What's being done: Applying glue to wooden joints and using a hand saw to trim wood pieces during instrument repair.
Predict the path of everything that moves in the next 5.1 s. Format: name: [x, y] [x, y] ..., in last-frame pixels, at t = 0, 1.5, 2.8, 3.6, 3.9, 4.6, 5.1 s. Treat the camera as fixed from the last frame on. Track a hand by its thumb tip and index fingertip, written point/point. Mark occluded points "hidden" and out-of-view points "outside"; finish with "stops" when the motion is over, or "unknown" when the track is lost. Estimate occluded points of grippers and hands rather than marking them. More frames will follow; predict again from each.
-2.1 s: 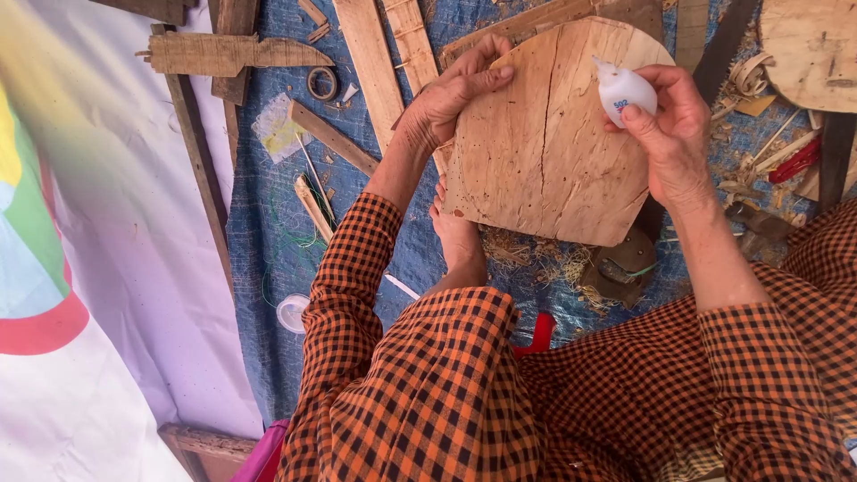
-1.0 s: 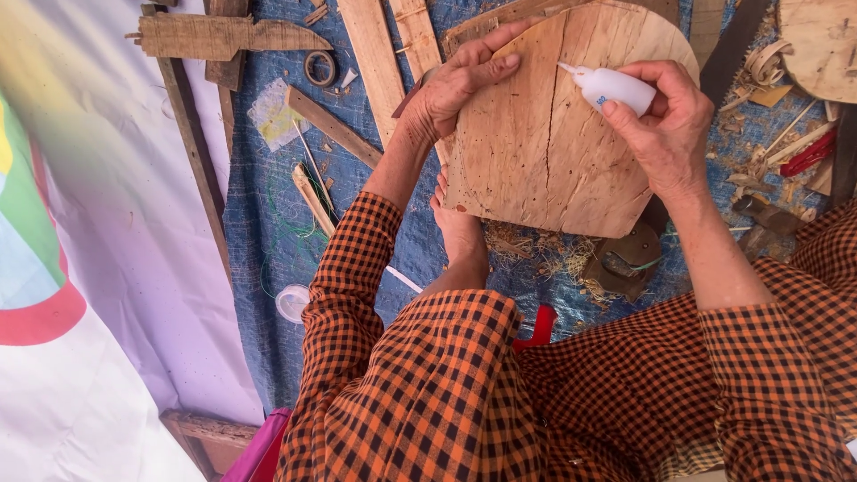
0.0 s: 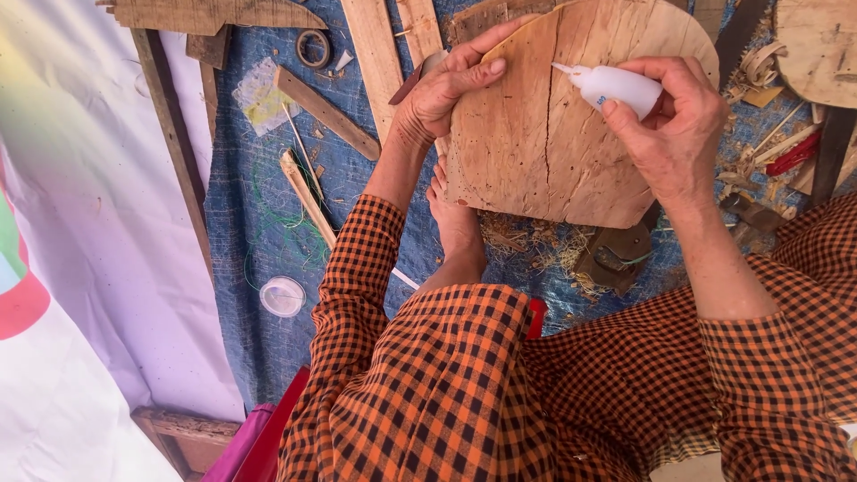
rounded wooden board with a crack: [569, 115] [571, 116] [561, 120] [526, 122] stops
small white glue bottle: [617, 90] [616, 76] [594, 83] [389, 192] [240, 234] [253, 228] [253, 228]
left hand: [506, 70]/[523, 24] [502, 69]/[515, 23] [493, 38]/[495, 19] [423, 199]/[387, 175] [255, 222]/[235, 233] [300, 123]/[287, 110] [305, 107]/[291, 93]
right hand: [607, 108]/[623, 73] [605, 87]/[622, 56] [587, 89]/[601, 66] [400, 207]/[403, 162] [504, 181]/[504, 149] [621, 172]/[627, 151] [633, 166]/[639, 149]

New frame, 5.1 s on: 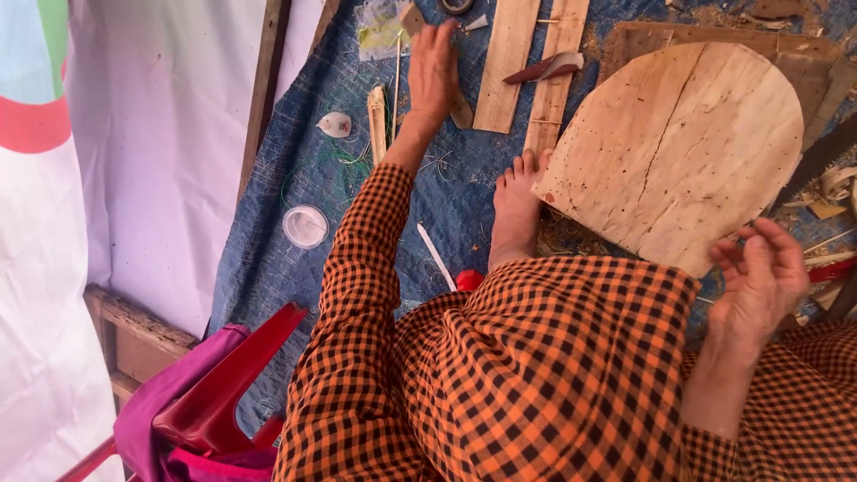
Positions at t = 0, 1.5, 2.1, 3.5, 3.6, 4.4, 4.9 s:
left hand: [452, 43]/[454, 22] [295, 131]/[297, 126] [304, 133]/[305, 128] [309, 132]/[303, 117] [311, 134]/[303, 119] [301, 107]/[262, 75] [607, 117]/[604, 72]
right hand: [753, 235]/[766, 224] [722, 246]/[733, 232] [721, 247]/[731, 232] [727, 250]/[736, 237] [727, 250]/[737, 236] [777, 245]/[792, 237] [763, 183]/[808, 168]

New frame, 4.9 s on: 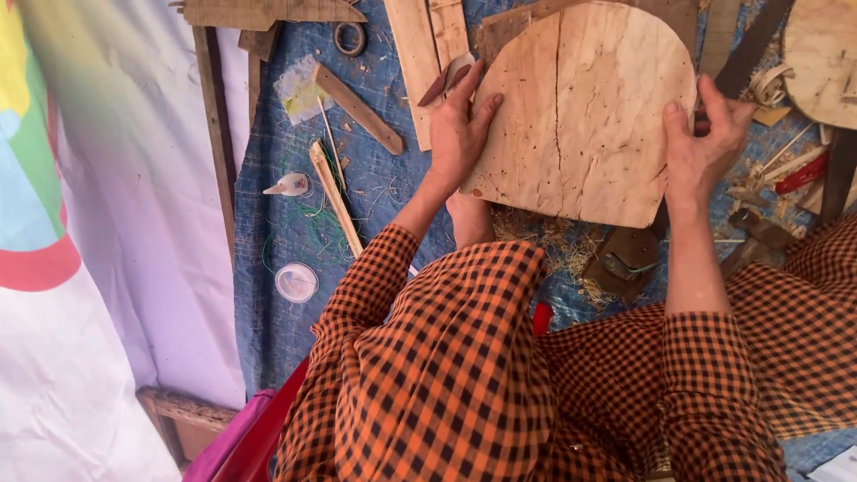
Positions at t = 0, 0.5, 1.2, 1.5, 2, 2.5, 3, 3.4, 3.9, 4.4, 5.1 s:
rounded wooden board with a crack: [580, 118] [591, 120] [605, 115] [609, 113] [629, 91] [630, 86] [620, 104] [608, 112] [602, 118] [614, 108] [617, 107]
left hand: [496, 101]/[478, 65] [512, 91]/[501, 52] [517, 82]/[513, 39] [519, 80]/[511, 31] [537, 84]/[528, 20] [537, 80]/[528, 17] [539, 83]/[533, 27] [526, 92]/[519, 33] [530, 87]/[528, 83] [535, 105]/[530, 94] [546, 111]/[513, 36]
right hand: [667, 106]/[700, 78] [677, 109]/[706, 84] [674, 125]/[733, 82] [670, 115]/[754, 88] [674, 131]/[763, 59] [669, 132]/[754, 55] [665, 136]/[748, 73] [678, 130]/[741, 77] [688, 136]/[714, 101] [671, 132]/[718, 96] [675, 111]/[726, 64]

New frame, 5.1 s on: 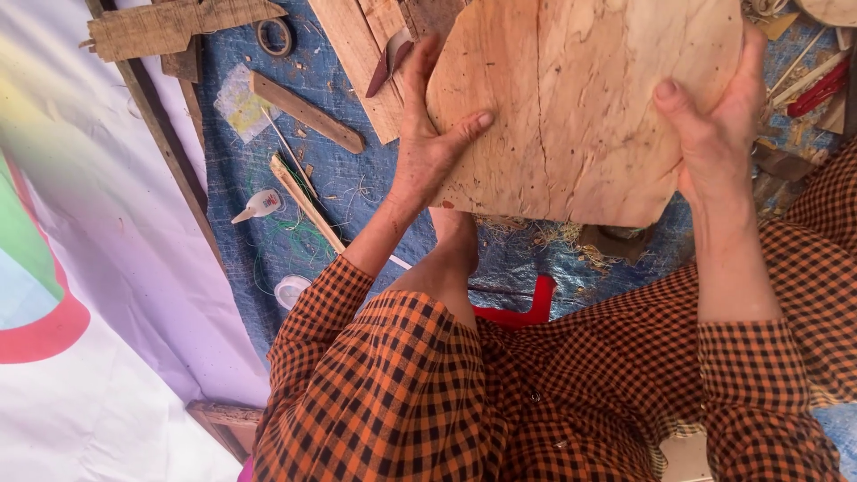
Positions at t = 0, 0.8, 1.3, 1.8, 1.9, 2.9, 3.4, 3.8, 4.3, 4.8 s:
rounded wooden board with a crack: [583, 96] [557, 98] [561, 97] [565, 98] [565, 99] [527, 89] stops
left hand: [496, 121]/[433, 41] [484, 110]/[407, 47] [488, 112]/[407, 59] [489, 110]/[406, 64] [489, 109]/[406, 64] [355, 118]/[310, 84] outside [205, 395]/[219, 390] [319, 347]/[332, 351] outside
right hand: [656, 92]/[717, 14] [627, 53]/outside [630, 42]/[639, 12] [630, 41]/[651, 24] [629, 41]/[651, 25] [738, 132]/[767, 105] [608, 192]/[607, 183] [620, 171]/[622, 160] [619, 166]/[620, 148] [559, 189]/[596, 156]

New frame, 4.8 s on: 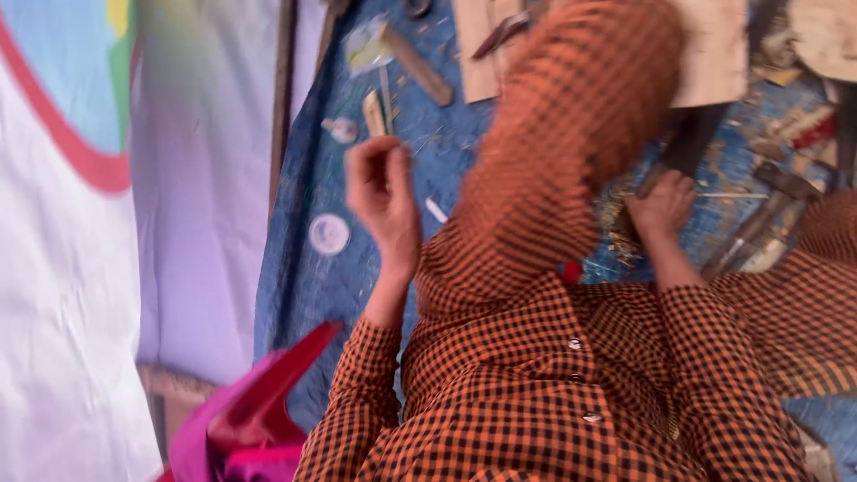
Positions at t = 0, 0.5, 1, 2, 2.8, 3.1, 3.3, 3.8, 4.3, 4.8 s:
rounded wooden board with a crack: [703, 47] [739, 24] [700, 39] [697, 24] [700, 48] [697, 62] [704, 65] [688, 69] stops
hand saw with wooden handle: [696, 127] [696, 127] [696, 127] [696, 127] [809, 134] [818, 129] [814, 129] [828, 121] [823, 104] [811, 102]
left hand: [400, 150]/[398, 144] [751, 98]/[797, 28] [673, 134]/[729, 82] [697, 86]/[750, 49] [693, 112]/[750, 77] [670, 127]/[726, 110] [689, 131]/[742, 104] [743, 90]/[763, 45] [741, 86]/[762, 42] [737, 83]/[750, 31]
right hand: [630, 196]/[672, 177] [634, 249]/[679, 189] [623, 247]/[673, 193] [643, 234]/[690, 175] [722, 215]/[726, 225] [735, 205]/[731, 227] [726, 208]/[728, 224] [749, 213]/[752, 218] [746, 216]/[744, 222] [732, 222]/[731, 232]

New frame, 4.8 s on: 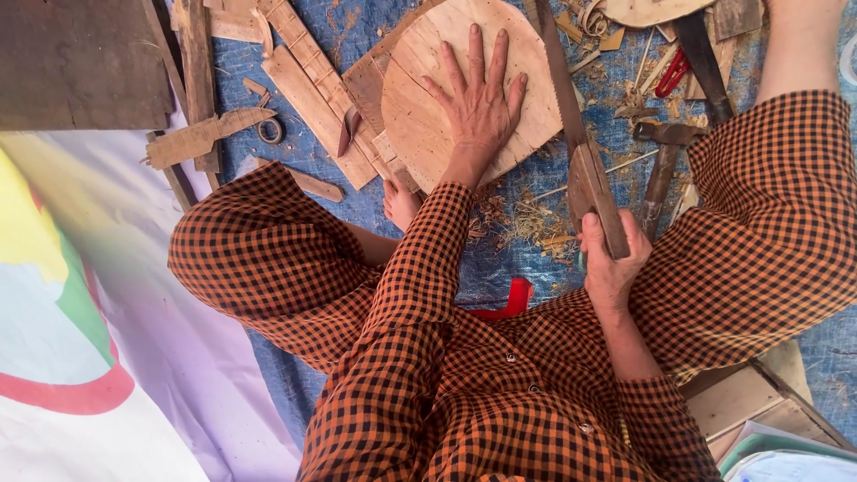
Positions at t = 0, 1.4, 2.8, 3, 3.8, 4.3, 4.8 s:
rounded wooden board with a crack: [475, 91] [471, 89] [486, 111] [483, 107] stops
hand saw with wooden handle: [566, 96] [567, 142] [559, 66] [560, 68] [574, 125] [581, 160] [578, 159]
left hand: [525, 76]/[502, 34] [523, 76]/[501, 33] [572, 176]/[549, 103] [533, 171]/[537, 113] [529, 92]/[508, 51] stops
right hand: [585, 219]/[593, 225] [593, 277]/[596, 276] [565, 178]/[576, 180] [567, 168]/[575, 181] [594, 247]/[594, 246] [604, 299]/[605, 300] [605, 295]/[607, 300]

